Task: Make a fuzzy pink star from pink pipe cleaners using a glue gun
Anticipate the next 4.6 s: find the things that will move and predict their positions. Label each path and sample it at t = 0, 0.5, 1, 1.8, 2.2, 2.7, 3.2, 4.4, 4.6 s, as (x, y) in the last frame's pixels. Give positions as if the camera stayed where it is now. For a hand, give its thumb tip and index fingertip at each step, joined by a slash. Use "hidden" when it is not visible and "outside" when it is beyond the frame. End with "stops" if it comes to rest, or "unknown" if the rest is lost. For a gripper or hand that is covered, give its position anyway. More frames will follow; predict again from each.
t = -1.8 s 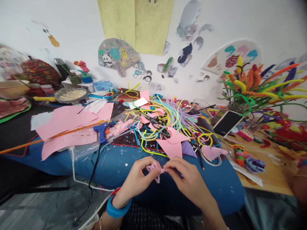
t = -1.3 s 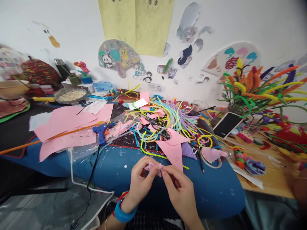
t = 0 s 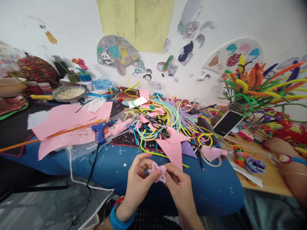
pink pipe cleaner star: (159, 172) (166, 176) (163, 180) (164, 178) (163, 176) (165, 178) (162, 178) (161, 184) (163, 177)
left hand: (160, 170)/(152, 158) (158, 181)/(161, 178) (166, 182)/(160, 179) (154, 177)/(166, 174) (165, 175)/(160, 174) (161, 175)/(166, 173) (165, 175)/(160, 175) (163, 180)/(162, 181) (164, 173)/(163, 177)
right hand: (161, 169)/(157, 171) (166, 175)/(161, 174) (171, 175)/(165, 174) (169, 175)/(164, 174) (169, 176)/(167, 179) (168, 179)/(165, 180) (167, 178)/(160, 176) (164, 179)/(165, 180) (165, 170)/(166, 176)

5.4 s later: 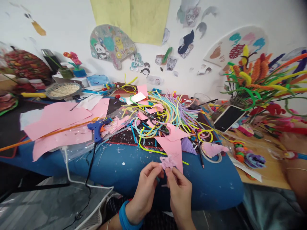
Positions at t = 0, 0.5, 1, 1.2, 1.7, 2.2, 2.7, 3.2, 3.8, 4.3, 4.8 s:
pink pipe cleaner star: (167, 163) (166, 162) (170, 163) (170, 164) (169, 165) (163, 162) (166, 165) (164, 163) (165, 166) (160, 162) (146, 145)
left hand: (161, 165)/(162, 173) (163, 167)/(163, 177) (162, 172)/(164, 170) (161, 173)/(166, 171) (160, 172)/(163, 170) (165, 167)/(163, 168) (166, 167)/(168, 172) (165, 164)/(159, 158) (166, 171)/(161, 174) (166, 168)/(160, 164) (150, 147)/(147, 146)
right hand: (167, 170)/(166, 180) (167, 168)/(165, 175) (172, 169)/(174, 186) (172, 171)/(174, 187) (170, 170)/(169, 185) (166, 168)/(163, 175) (169, 168)/(164, 170) (168, 168)/(165, 169) (168, 171)/(167, 174) (168, 165)/(165, 166) (195, 144)/(191, 142)

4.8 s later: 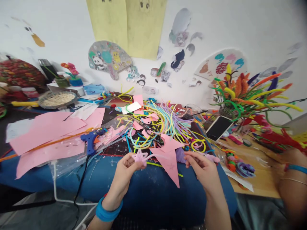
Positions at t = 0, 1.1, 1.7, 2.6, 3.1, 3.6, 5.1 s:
pink pipe cleaner star: (141, 158) (145, 158) (143, 159) (133, 169) (124, 165) (122, 163) (119, 154)
black scissors: (149, 130) (149, 130) (149, 130) (149, 130) (146, 128) (148, 109) hidden
left hand: (144, 161)/(141, 159) (142, 159)/(146, 156) (144, 161)/(147, 156) (134, 163)/(135, 166) (123, 161)/(124, 161) (121, 159)/(123, 159) (116, 153)/(116, 153)
right hand: (188, 157)/(185, 155) (145, 154)/(144, 154) (146, 163)/(143, 159) (169, 162)/(163, 162) (149, 132)/(150, 129) (150, 116)/(151, 114) unknown

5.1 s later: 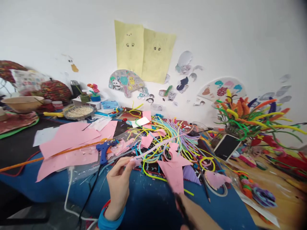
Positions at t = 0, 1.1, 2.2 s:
pink pipe cleaner star: (136, 162) (159, 191) (150, 166)
black scissors: hidden (169, 202) (163, 159)
left hand: (133, 161)/(133, 162) (160, 181)/(158, 184) (149, 159)/(149, 160)

